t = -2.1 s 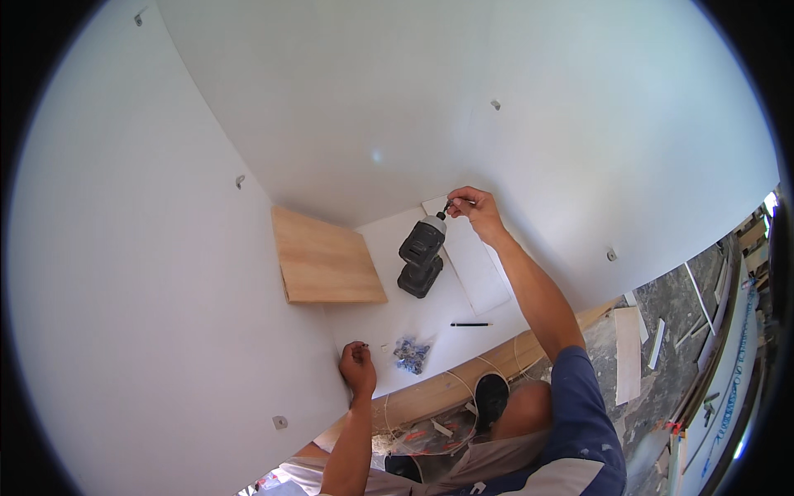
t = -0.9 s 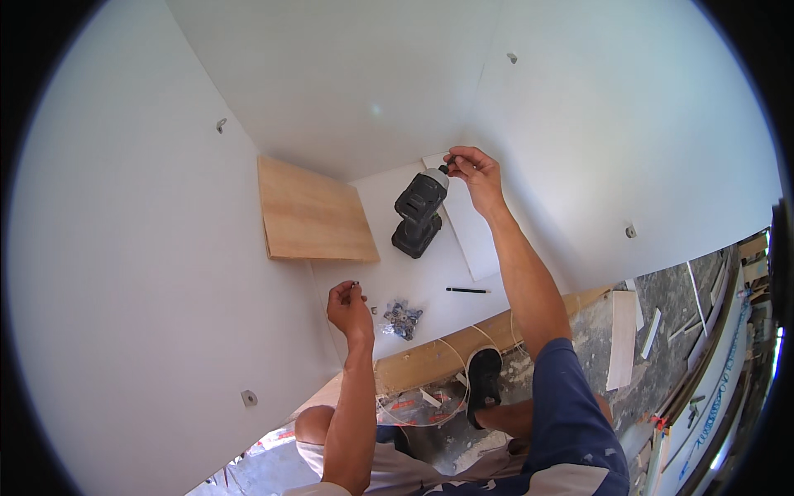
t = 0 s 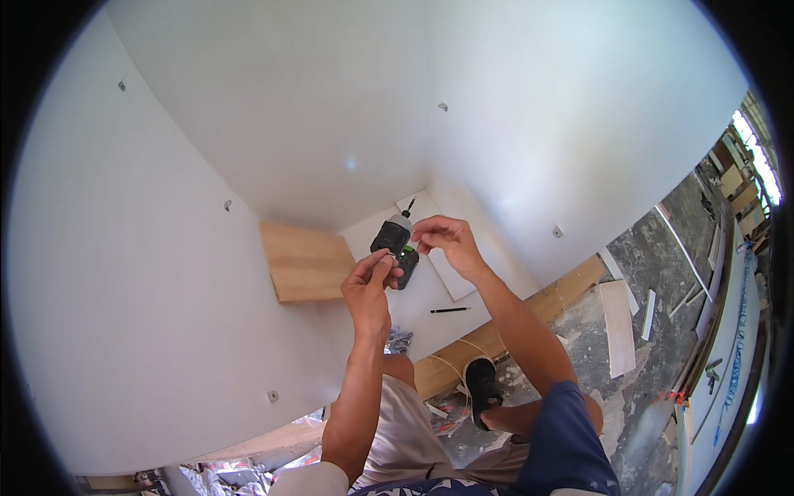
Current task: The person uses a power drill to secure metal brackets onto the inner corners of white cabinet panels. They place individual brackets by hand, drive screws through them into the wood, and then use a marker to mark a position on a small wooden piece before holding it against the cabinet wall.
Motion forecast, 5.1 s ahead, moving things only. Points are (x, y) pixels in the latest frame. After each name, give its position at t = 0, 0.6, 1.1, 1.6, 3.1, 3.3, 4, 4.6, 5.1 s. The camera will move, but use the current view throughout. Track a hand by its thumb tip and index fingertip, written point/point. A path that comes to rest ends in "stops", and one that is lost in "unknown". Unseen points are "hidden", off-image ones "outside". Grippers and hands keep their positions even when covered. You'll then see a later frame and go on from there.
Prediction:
small metal bracket: (392, 257) (489, 214) (527, 197) (553, 213) (721, 110) hidden (685, 68) (672, 58) (674, 64)
left hand: (386, 258)/(386, 251) (470, 231)/(483, 212) (519, 211)/(524, 182) (533, 201)/(563, 165) unknown
right hand: (428, 233)/(420, 222) (495, 224)/(486, 204) (528, 212)/(534, 183) (563, 216)/(563, 195) (730, 124)/(736, 125) unknown

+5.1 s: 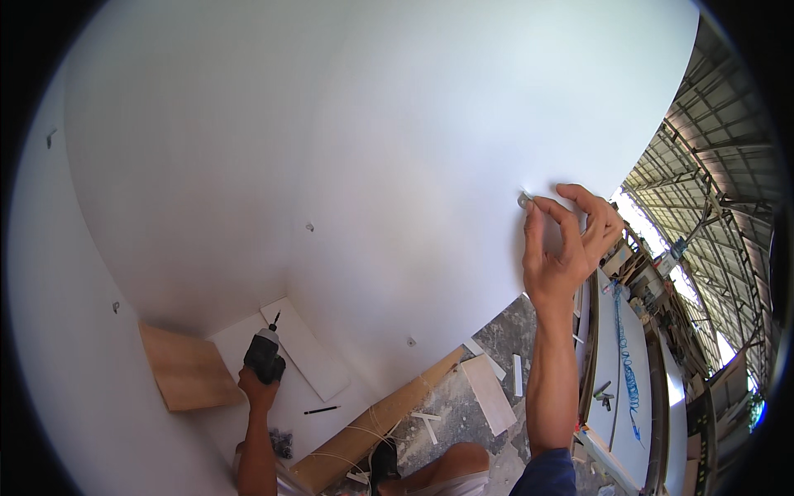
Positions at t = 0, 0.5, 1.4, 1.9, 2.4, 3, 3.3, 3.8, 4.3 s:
black cordless drill: (263, 355) (267, 359) (293, 352) (403, 279) (432, 253) (440, 242) (437, 235) (438, 231) (448, 231)
small silver screw: hidden hidden (357, 265) (499, 213) (521, 200) (522, 200) hidden hidden hidden
left hand: (273, 382)/(254, 364) (278, 355)/(269, 350) (326, 353)/(316, 340) (442, 308)/(433, 288) (460, 286)/(453, 257) (458, 280)/(453, 254) (458, 277)/(453, 251) (451, 272)/(450, 237) (459, 274)/(456, 252)

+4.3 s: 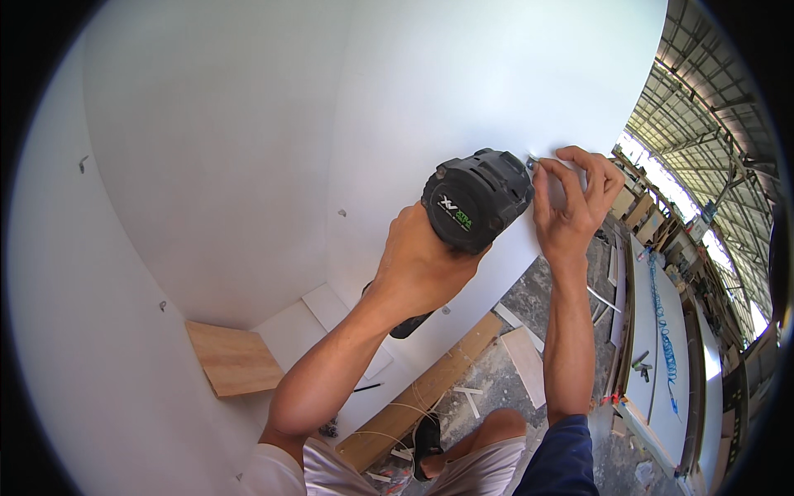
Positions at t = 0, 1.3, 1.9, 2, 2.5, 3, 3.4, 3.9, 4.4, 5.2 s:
black cordless drill: (473, 205) (465, 200) (468, 198) (467, 197) (468, 196) (464, 192) (467, 196) (470, 194) (467, 196) (457, 224)
left hand: (480, 238)/(476, 220) (477, 237)/(479, 214) (479, 234)/(482, 216) (479, 234)/(482, 216) (477, 231)/(479, 219) (479, 227)/(478, 223) (482, 229)/(481, 219) (482, 229)/(480, 217) (481, 233)/(480, 216) (475, 259)/(473, 241)
right hand: (543, 171)/(548, 166) (542, 172)/(547, 167) (542, 172)/(547, 165) (541, 171)/(546, 164) (540, 170)/(545, 163) (543, 171)/(545, 158) (545, 173)/(542, 156) (541, 172)/(535, 150) (539, 169)/(542, 155) (535, 159)/(545, 155)

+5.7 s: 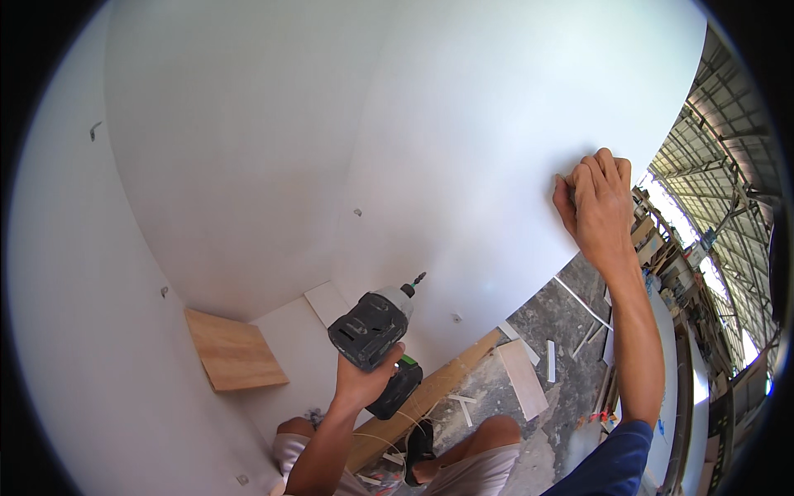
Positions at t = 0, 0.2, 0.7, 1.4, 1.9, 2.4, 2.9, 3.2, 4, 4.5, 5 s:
black cordless drill: (373, 335) (358, 339) (349, 351) (303, 392) (229, 400) (229, 401) (235, 403) (255, 403) (275, 414) (280, 412) (287, 413)
small silver screw: hidden hidden hidden hidden hidden hidden hidden hidden (315, 342) (330, 342) (340, 352)
left hand: (401, 345)/(397, 334) (385, 350)/(384, 340) (375, 362)/(374, 352) (331, 384)/(329, 375) (251, 376)/(243, 370) (247, 379)/(246, 374) (257, 386)/(253, 379) (280, 389)/(274, 380) (308, 407)/(299, 398) (310, 409)/(301, 395) (321, 412)/(317, 412)
right hand: (567, 179)/(578, 187) (566, 178)/(577, 187) (570, 179)/(583, 166) (528, 273)/(545, 259) (331, 411)/(332, 399) (324, 411)/(330, 393) (313, 405)/(313, 405) (317, 368)/(317, 365) (325, 343)/(313, 336) (338, 344)/(329, 341) (348, 356)/(336, 348)

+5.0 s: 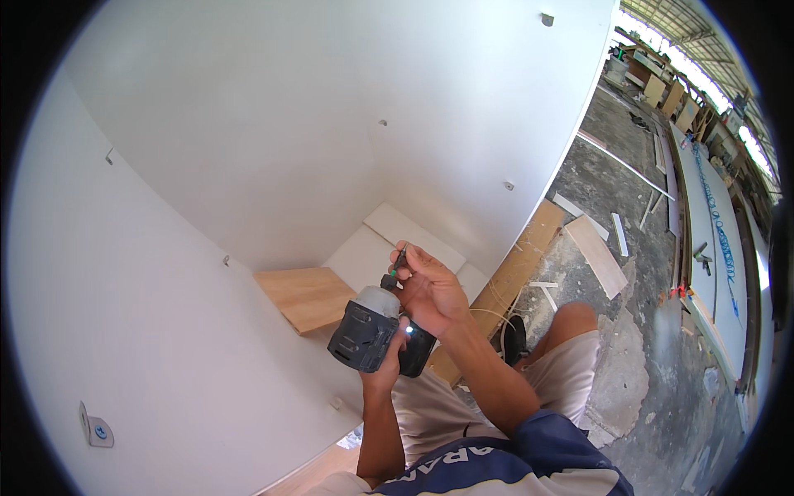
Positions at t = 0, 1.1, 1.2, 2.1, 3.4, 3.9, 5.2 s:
black cordless drill: (371, 331) (313, 341) (310, 345) (315, 345) (317, 272) (309, 182) (316, 136)
small metal bracket: hidden hidden hidden hidden (477, 150) outside (341, 53)
small silver screw: (404, 248) (279, 256) (274, 261) (283, 259) (310, 180) (318, 96) (322, 71)
left hand: (403, 319)/(400, 322) (313, 338)/(314, 313) (309, 338)/(310, 314) (323, 340)/(319, 315) (330, 253)/(326, 245) (326, 165)/(324, 159) (342, 137)/(332, 129)
right hand: (413, 250)/(400, 246) (418, 320)/(408, 315) (417, 318)/(408, 315) (418, 312)/(417, 308) (485, 148)/(485, 144) outside (351, 43)/(352, 48)

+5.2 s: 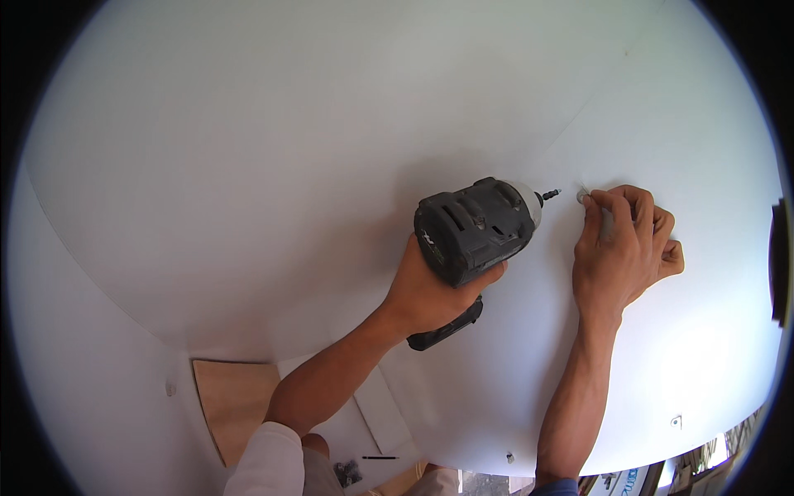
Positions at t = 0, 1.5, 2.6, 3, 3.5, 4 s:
black cordless drill: (471, 236) (470, 234) (476, 227) (481, 226) (500, 220) (498, 219)
small metal bracket: (583, 195) (565, 195) (557, 202) (558, 203) (569, 209) (570, 208)
left hand: (500, 271)/(493, 249) (492, 265)/(487, 245) (493, 260)/(488, 237) (496, 258)/(492, 234) (516, 255)/(510, 233) (511, 257)/(508, 242)
right hand: (600, 200)/(600, 205) (581, 199)/(583, 205) (573, 204)/(575, 209) (574, 206)/(574, 213) (584, 211)/(586, 216) (585, 212)/(587, 216)

